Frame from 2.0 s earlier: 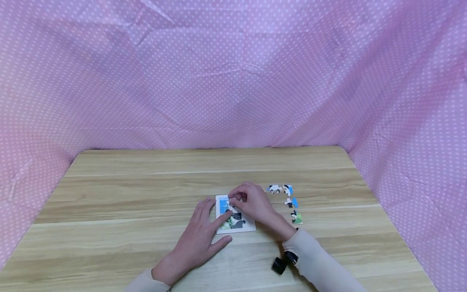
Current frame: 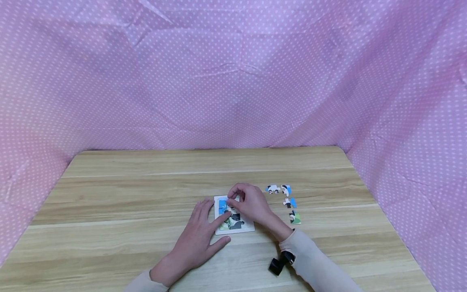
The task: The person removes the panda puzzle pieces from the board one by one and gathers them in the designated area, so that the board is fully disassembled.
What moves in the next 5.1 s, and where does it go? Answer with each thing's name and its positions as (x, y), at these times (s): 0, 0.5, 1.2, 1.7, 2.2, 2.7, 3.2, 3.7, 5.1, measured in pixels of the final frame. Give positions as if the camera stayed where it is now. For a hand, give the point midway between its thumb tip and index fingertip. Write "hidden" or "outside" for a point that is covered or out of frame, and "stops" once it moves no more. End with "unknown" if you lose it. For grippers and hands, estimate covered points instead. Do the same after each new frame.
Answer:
blue sky corner puzzle piece: (223, 204) (223, 204) (224, 203) (230, 197) (243, 192) (255, 188) stops
right hand: (225, 201) (226, 200) (226, 200) (232, 195) (246, 189) (258, 187) stops

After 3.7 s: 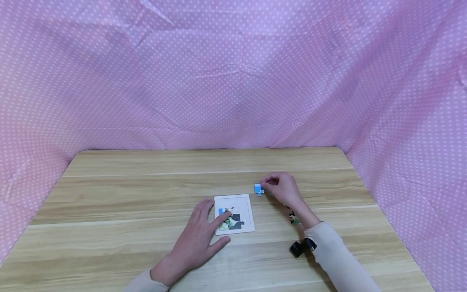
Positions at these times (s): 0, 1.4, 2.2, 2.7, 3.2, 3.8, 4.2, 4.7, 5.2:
right hand: (261, 185) (259, 187) (248, 195) (238, 205) (236, 209) stops

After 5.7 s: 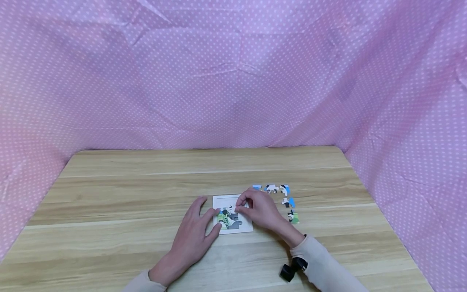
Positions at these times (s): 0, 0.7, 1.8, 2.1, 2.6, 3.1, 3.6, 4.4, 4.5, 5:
black and white panda body puzzle piece: (233, 212) (233, 212) (232, 212) (233, 212) (233, 212) (233, 212) (233, 212) (239, 208) (241, 207) (252, 205)
right hand: (234, 210) (234, 211) (232, 209) (231, 210) (231, 210) (231, 209) (231, 210) (239, 201) (242, 200) (254, 198)

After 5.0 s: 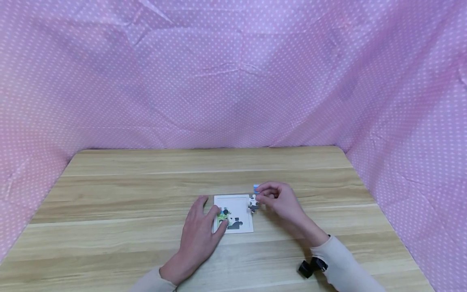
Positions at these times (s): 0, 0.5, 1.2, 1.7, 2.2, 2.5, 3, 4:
black and white panda body puzzle piece: (252, 204) (264, 203) (273, 202) stops
right hand: (255, 197) (266, 196) (276, 197) (278, 197) (278, 197) (278, 198) (278, 197) (277, 194)

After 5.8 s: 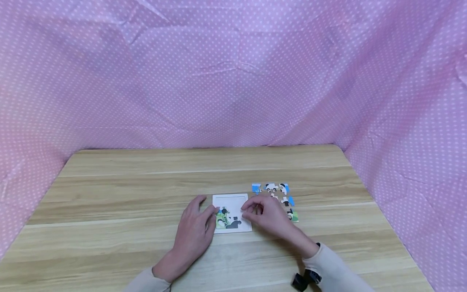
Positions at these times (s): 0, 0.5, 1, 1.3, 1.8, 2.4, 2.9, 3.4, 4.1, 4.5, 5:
black, white and green edge puzzle piece: (233, 223) (233, 223) (233, 223) (232, 224) (232, 224) (232, 223) (232, 223) (236, 219) (250, 217) (262, 216) (273, 216)
right hand: (241, 216) (236, 222) (234, 225) (235, 225) (235, 224) (235, 224) (234, 223) (239, 218) (255, 217) (267, 216) (278, 215)

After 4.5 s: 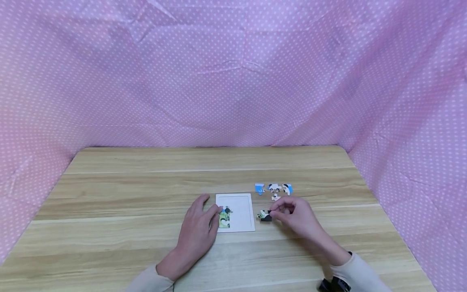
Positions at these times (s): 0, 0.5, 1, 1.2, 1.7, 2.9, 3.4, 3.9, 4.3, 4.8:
black, white and green edge puzzle piece: (265, 216) (276, 216) (280, 217) stops
right hand: (270, 215) (281, 215) (284, 215) (284, 215) (284, 216) (279, 215) (267, 214) (250, 214) (240, 213) (230, 212)

